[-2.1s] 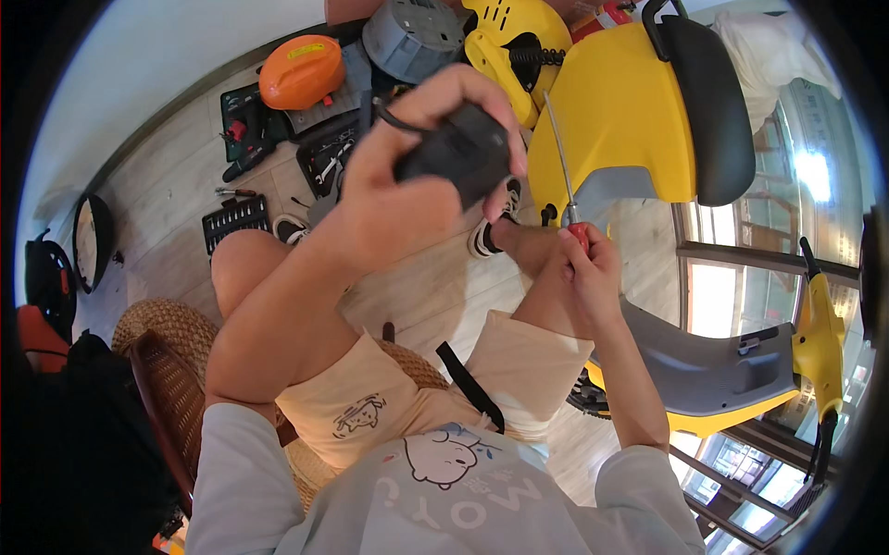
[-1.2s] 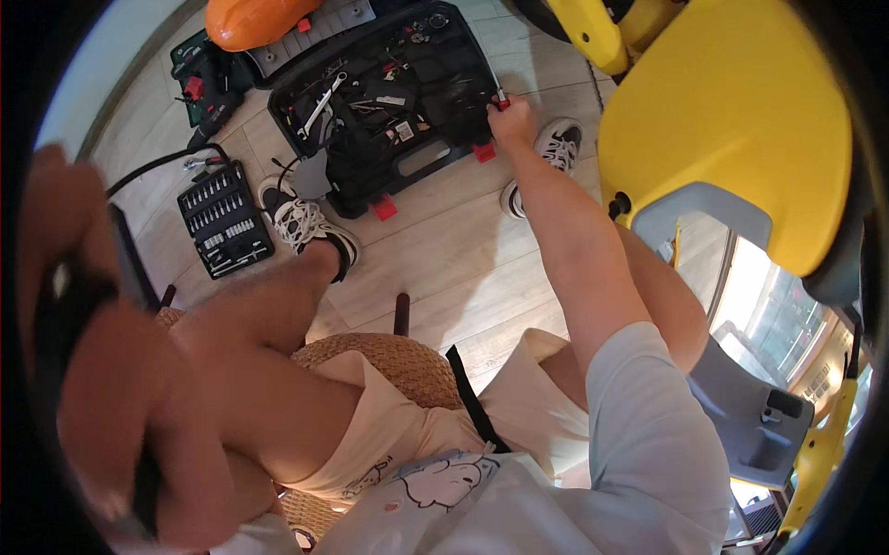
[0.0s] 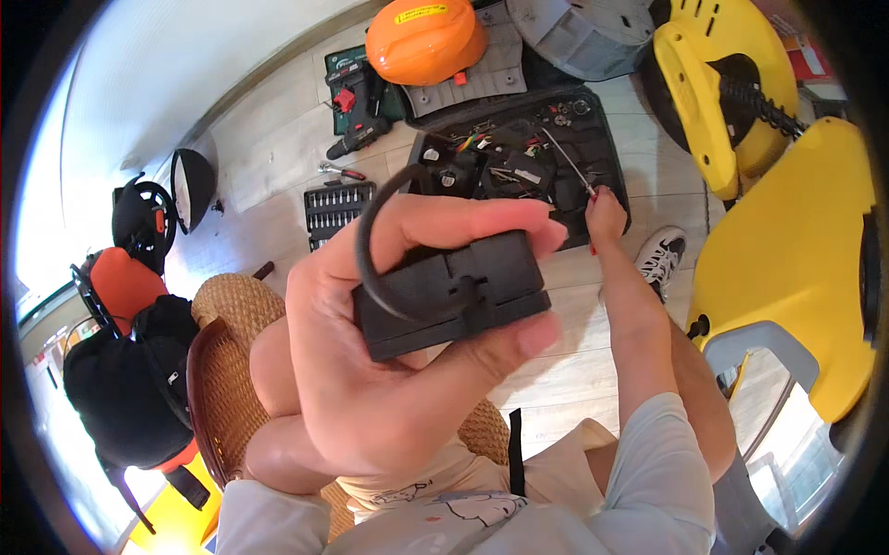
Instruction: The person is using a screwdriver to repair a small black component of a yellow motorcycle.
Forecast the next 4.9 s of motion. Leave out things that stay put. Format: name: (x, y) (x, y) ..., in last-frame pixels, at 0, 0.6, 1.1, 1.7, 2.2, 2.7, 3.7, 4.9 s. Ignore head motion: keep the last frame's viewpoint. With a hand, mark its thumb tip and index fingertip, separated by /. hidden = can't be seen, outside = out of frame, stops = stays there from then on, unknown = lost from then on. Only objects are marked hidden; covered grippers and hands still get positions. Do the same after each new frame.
small black box component with cable: (451, 296) outside outside (626, 433) (601, 498) (612, 483) (602, 499) outside
long screwdriver with red handle: (583, 183) (647, 221) (708, 282) hidden outside outside outside outside
left hand: (571, 358)/(505, 197) (624, 553)/outside outside (650, 477)/(721, 376) (612, 501)/(622, 485) (622, 485)/(623, 465) (611, 502)/(616, 484) outside
right hand: (594, 196)/(598, 190) (625, 240)/(634, 245) (604, 214)/(609, 220) unknown

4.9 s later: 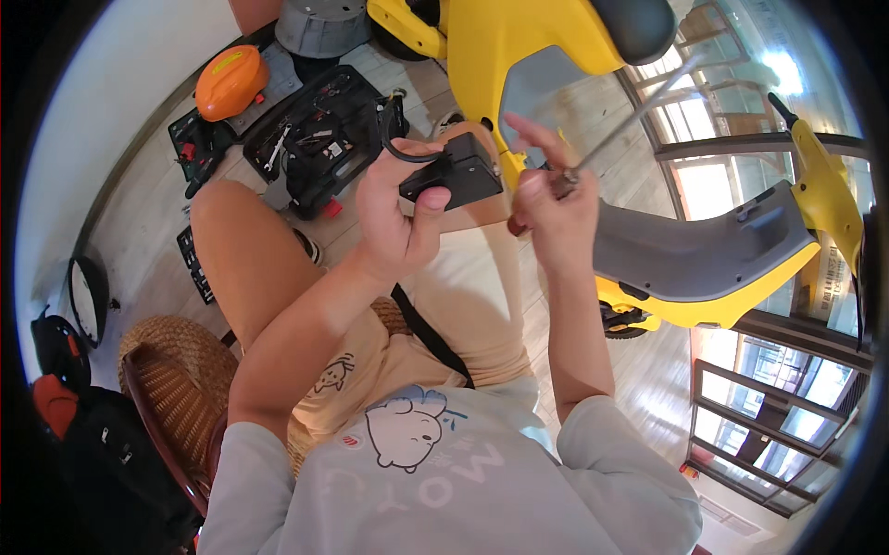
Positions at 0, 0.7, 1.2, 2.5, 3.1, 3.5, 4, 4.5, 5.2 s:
small black box component with cable: (456, 173) (449, 185) (447, 179) (426, 173) (417, 172) (377, 149) (249, 125) (218, 154) (228, 128)
long screwdriver with red handle: (581, 166) (561, 197) (558, 201) (525, 177) (486, 160) (485, 141) (408, 60) (393, 110) (381, 121)
left hand: (445, 184)/(431, 152) (442, 199)/(440, 146) (442, 191)/(440, 144) (430, 170)/(424, 135) (408, 127)/(439, 125) (353, 102)/(389, 100) (225, 105)/(243, 95) (194, 142)/(202, 138) (229, 120)/(215, 133)
right hand: (517, 172)/(514, 146) (438, 217)/(449, 155) (431, 208)/(445, 151) (442, 170)/(443, 146) (437, 169)/(433, 146) (445, 148)/(442, 133) (393, 83)/(402, 81) (396, 123)/(399, 120) (382, 128)/(384, 126)

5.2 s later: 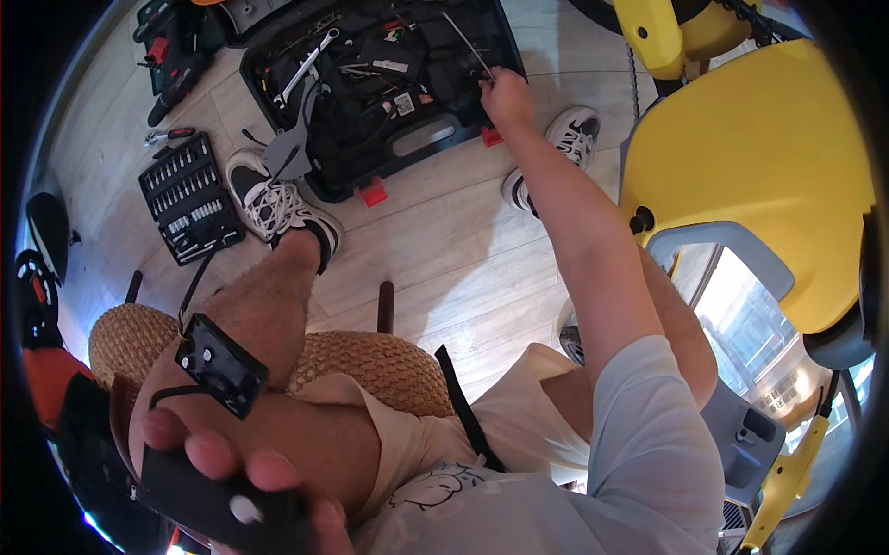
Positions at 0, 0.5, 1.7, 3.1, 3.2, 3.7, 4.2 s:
small black box component with cable: (219, 502) (236, 477) (270, 496) (556, 431) (576, 432) (623, 458) (614, 504)
long screwdriver with red handle: (485, 69) (473, 67) (501, 67) (604, 414) (589, 426) (722, 449) (715, 461)
left hand: outside/(142, 398) (282, 547)/(186, 372) (320, 543)/(251, 395) (488, 479)/(628, 401) (531, 474)/(645, 404) (644, 490)/(671, 416) (631, 521)/(659, 484)
right hand: (483, 81)/(487, 77) (472, 76)/(480, 74) (513, 87)/(515, 89) (520, 431)/(518, 402) (530, 444)/(525, 419) (721, 461)/(724, 440) (695, 475)/(706, 465)

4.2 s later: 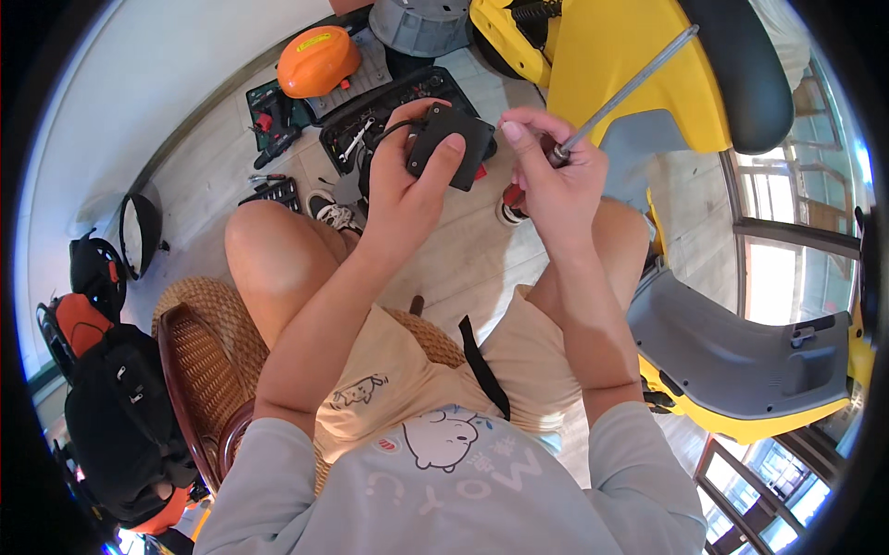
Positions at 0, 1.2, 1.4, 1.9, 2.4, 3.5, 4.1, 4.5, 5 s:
small black box component with cable: (450, 144) (325, 117) (312, 121) (316, 135) (324, 137) (365, 131) (340, 124) (341, 125) (340, 149)
long screwdriver with red handle: (569, 144) (542, 138) (485, 213) (445, 182) (434, 188) (430, 171) (436, 180) (438, 186) (503, 181)
left hand: (455, 136)/(447, 109) (297, 108)/(321, 114) (289, 115)/(307, 117) (307, 114)/(347, 115) (318, 119)/(353, 121) (359, 115)/(394, 120) (321, 114)/(369, 112) (315, 112)/(360, 112) (320, 115)/(366, 122)
right hand: (508, 124)/(506, 114) (519, 126)/(519, 129) (492, 184)/(491, 188) (423, 180)/(433, 190) (416, 186)/(426, 192) (415, 176)/(423, 175) (418, 179)/(426, 182) (419, 189)/(424, 190) (491, 186)/(498, 185)

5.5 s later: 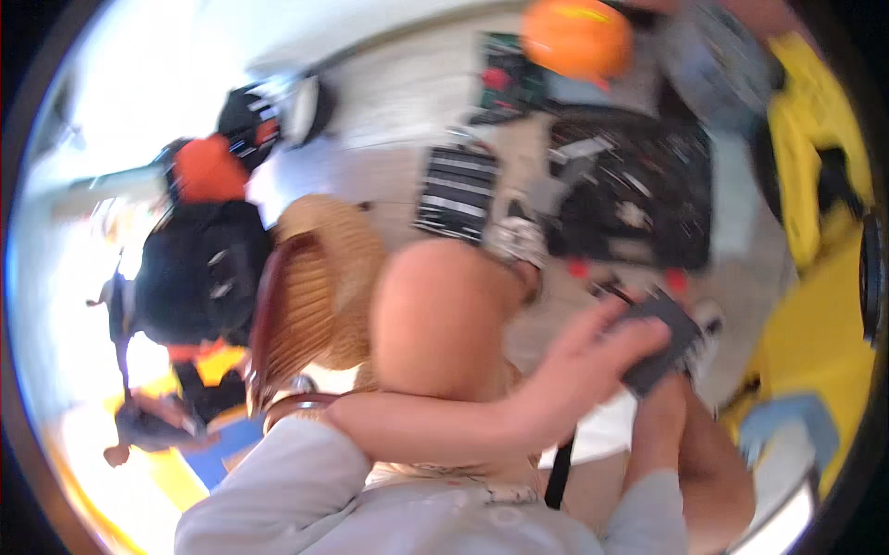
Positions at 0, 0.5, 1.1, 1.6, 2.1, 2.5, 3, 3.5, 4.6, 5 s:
small black box component with cable: (653, 341) (657, 311) (651, 396) (683, 392) (681, 414) (678, 423) (670, 433) (658, 462) (701, 418) (702, 414)
long screwdriver with red handle: hidden hidden (748, 458) (768, 434) (771, 445) (769, 465) (760, 480) (738, 494) (806, 426) (812, 340)
left hand: (650, 327)/(651, 311) (667, 323)/(658, 273) (663, 423)/(688, 362) (688, 417)/(722, 369) (692, 427)/(724, 401) (693, 435)/(719, 408) (691, 444)/(715, 414) (690, 456)/(697, 455) (699, 434)/(729, 405) (696, 430)/(728, 406)
right hand: (666, 295)/(664, 303) (667, 294)/(666, 298) (712, 427)/(722, 415) (733, 413)/(743, 404) (733, 425)/(744, 413) (731, 432)/(748, 421) (730, 440)/(746, 433) (728, 450)/(735, 438) (779, 369)/(775, 342) (788, 313)/(792, 285)

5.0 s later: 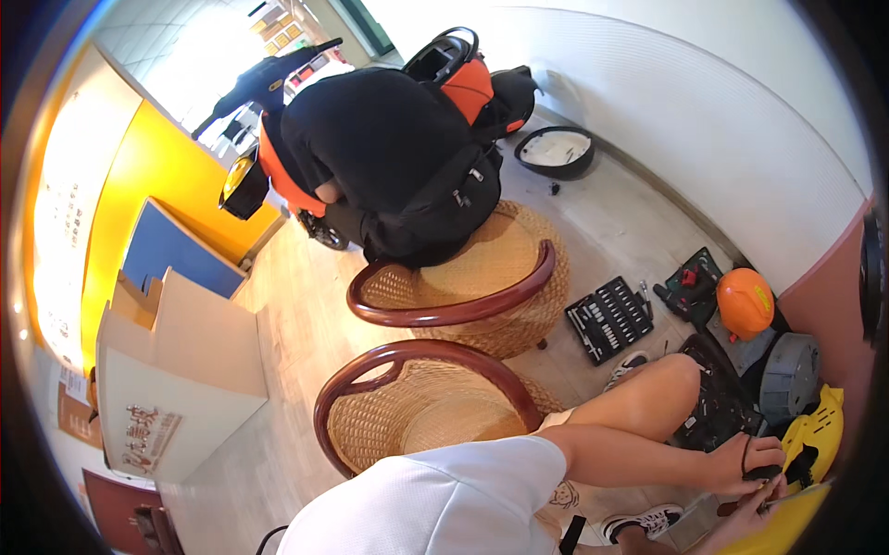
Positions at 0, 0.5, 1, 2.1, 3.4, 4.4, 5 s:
small black box component with cable: (761, 473) (743, 462) (749, 453) (761, 423) (761, 432) (760, 452) (681, 554)
long screwdriver with red handle: (772, 499) hidden hidden (740, 519) (738, 523) (738, 552) outside
left hand: (750, 488)/(776, 463) (742, 479)/(761, 466) (749, 464)/(769, 445) (756, 435)/(775, 419) (756, 446)/(775, 431) (753, 468)/(774, 453) outside
right hand: (771, 480)/(773, 476) (747, 480)/(757, 474) (764, 473)/(763, 472) (726, 539)/(736, 535) (723, 542)/(735, 536) outside unknown

